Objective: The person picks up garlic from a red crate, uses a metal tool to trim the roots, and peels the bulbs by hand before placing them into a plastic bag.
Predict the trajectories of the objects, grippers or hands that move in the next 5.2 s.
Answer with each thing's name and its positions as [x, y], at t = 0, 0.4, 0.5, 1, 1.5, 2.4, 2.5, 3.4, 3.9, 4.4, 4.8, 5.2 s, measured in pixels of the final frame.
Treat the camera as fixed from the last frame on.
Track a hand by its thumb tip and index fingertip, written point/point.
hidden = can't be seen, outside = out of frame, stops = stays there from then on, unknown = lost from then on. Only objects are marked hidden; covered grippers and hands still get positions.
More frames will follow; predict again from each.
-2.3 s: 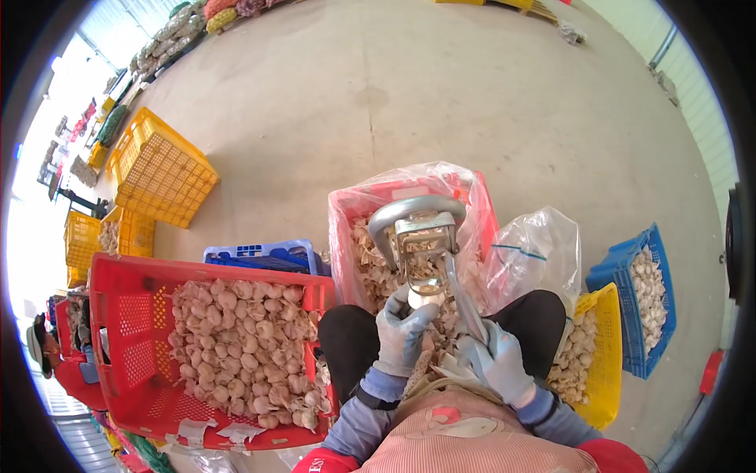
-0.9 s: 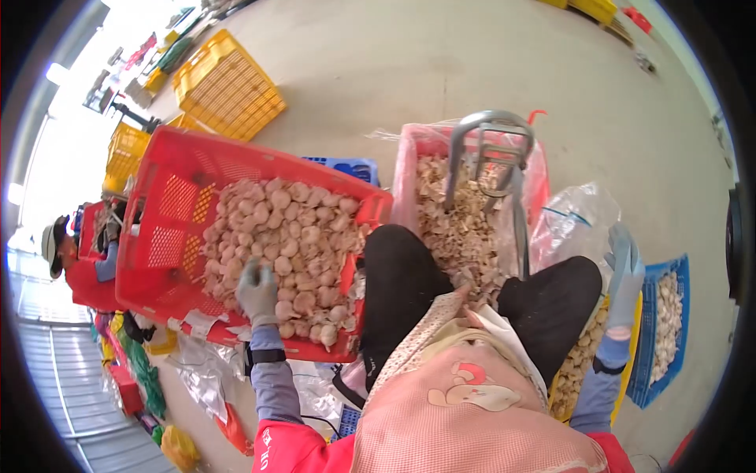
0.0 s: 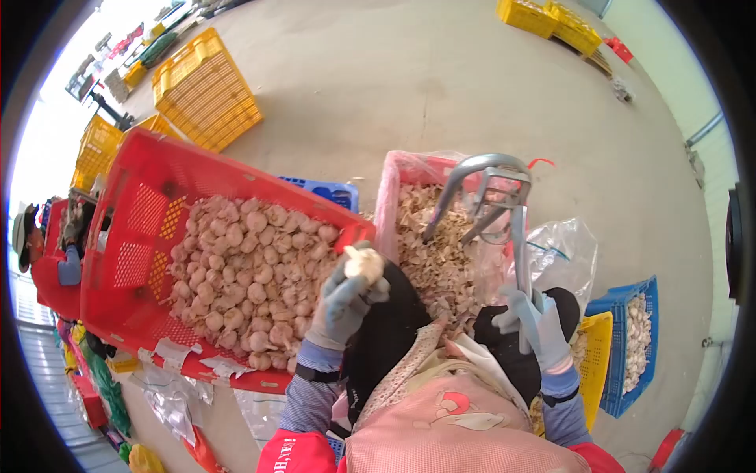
garlic bulb: [364, 265] [473, 259] [472, 253] [461, 252] [479, 258] [481, 251] [481, 251] hidden hidden hidden hidden hidden
left hand: [363, 277]/[368, 248] [468, 262]/[480, 260] [464, 250]/[479, 256] [456, 260]/[460, 234] [484, 278]/[460, 223] [470, 257]/[466, 226] [472, 255]/[470, 225] [495, 332]/[491, 310] [393, 316]/[398, 307] [382, 323]/[394, 321] [375, 327]/[389, 325] [371, 328]/[387, 327]
right hand: [515, 291]/[506, 293] [540, 296]/[513, 300] [535, 295]/[511, 301] [502, 295]/[506, 289] [526, 306]/[514, 307] [503, 300]/[513, 289] [501, 300]/[513, 287] [601, 285]/[612, 267] [559, 284]/[562, 274] [557, 285]/[562, 271] [554, 282]/[559, 265] [550, 280]/[557, 269]

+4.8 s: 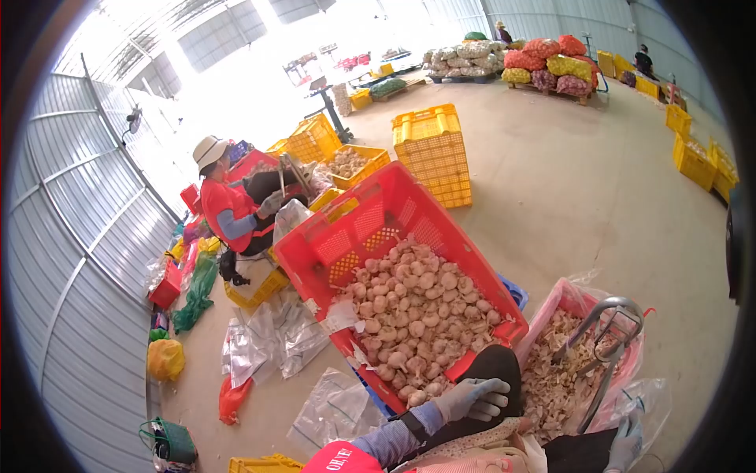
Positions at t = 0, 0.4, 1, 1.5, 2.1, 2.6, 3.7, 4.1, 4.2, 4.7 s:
garlic bulb: hidden hidden hidden hidden hidden hidden [534, 412] [547, 416] [551, 410] [561, 390]
left hand: [500, 383]/[507, 390] [498, 382]/[505, 390] [500, 343]/[509, 344] [392, 288]/[376, 279] [429, 334]/[417, 323] [436, 347]/[417, 334] [533, 429]/[537, 400] [547, 433]/[558, 402] [550, 428]/[560, 398] [561, 404]/[566, 378]
right hand: [624, 411]/[633, 404] [622, 411]/[631, 408] [626, 415]/[633, 414] [623, 406]/[634, 410] [630, 418]/[637, 417] [631, 422]/[637, 421] [552, 411]/[548, 398] [554, 417]/[555, 410] [563, 412]/[567, 405] [596, 398]/[604, 387]

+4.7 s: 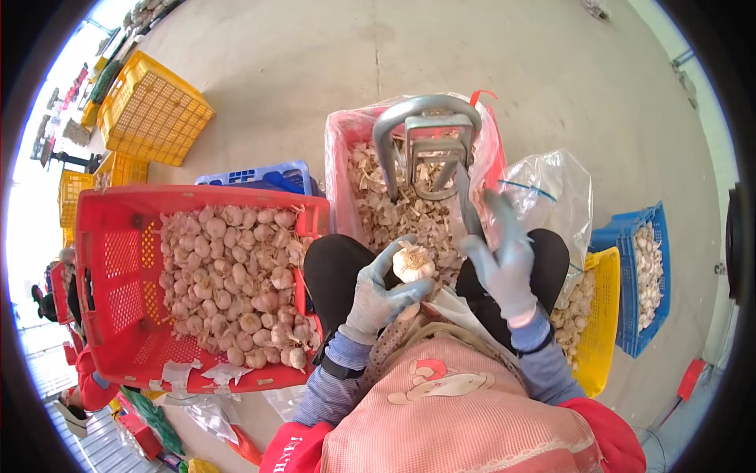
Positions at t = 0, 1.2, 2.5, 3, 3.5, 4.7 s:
garlic bulb: [413, 264] [422, 259] [398, 312] [410, 272] [434, 224] [503, 275]
garlic bulb: [408, 310] [410, 307] [391, 359] [403, 326] [415, 271] [444, 343]
left hand: [427, 285]/[411, 240] [433, 275]/[435, 251] [400, 323]/[403, 286] [416, 293]/[407, 250] [431, 235]/[441, 212] [461, 294]/[474, 292]
right hand: [474, 243]/[476, 223] [459, 290]/[473, 244] [423, 338]/[417, 291] [457, 239]/[468, 227] [471, 268]/[465, 258] [528, 271]/[501, 267]

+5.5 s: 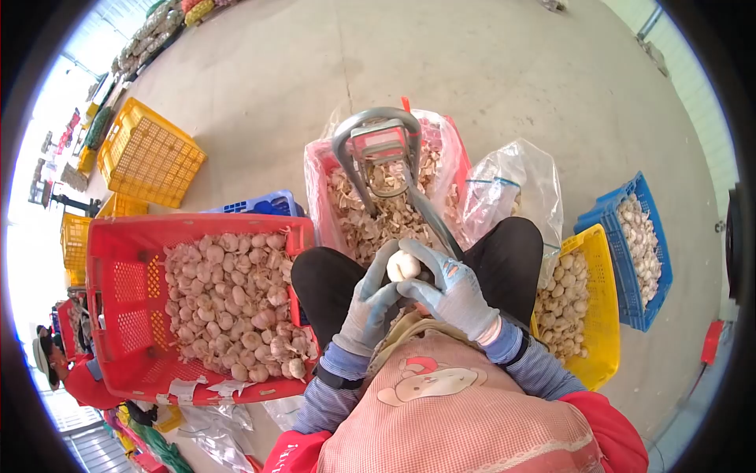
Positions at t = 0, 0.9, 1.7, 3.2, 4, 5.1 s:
garlic bulb: [403, 266] [392, 231] [397, 211] [537, 186] hidden hidden
left hand: [401, 281]/[398, 247] [399, 242]/[385, 213] [397, 214]/[406, 208] [262, 268]/[274, 265] [258, 265]/[247, 253] [388, 257]/[381, 230]
right hand: [409, 283]/[410, 246] [424, 237]/[433, 225] [439, 255]/[438, 246] [548, 188]/[548, 181] [464, 216]/[464, 205] [433, 231]/[440, 204]

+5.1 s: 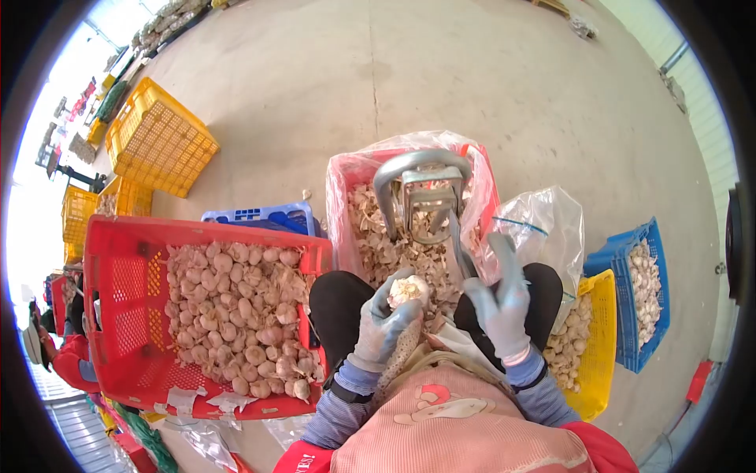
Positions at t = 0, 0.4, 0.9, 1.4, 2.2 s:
garlic bulb: [409, 292] [431, 265] [431, 262] [430, 283] [422, 306]
left hand: [419, 306]/[412, 273] [439, 280]/[436, 249] [429, 268]/[440, 257] [433, 295]/[438, 273] [429, 316]/[421, 284]
right hand: [468, 284]/[479, 258] [470, 319]/[466, 308] [473, 322]/[474, 316] [475, 306]/[482, 273] [471, 308]/[470, 297]

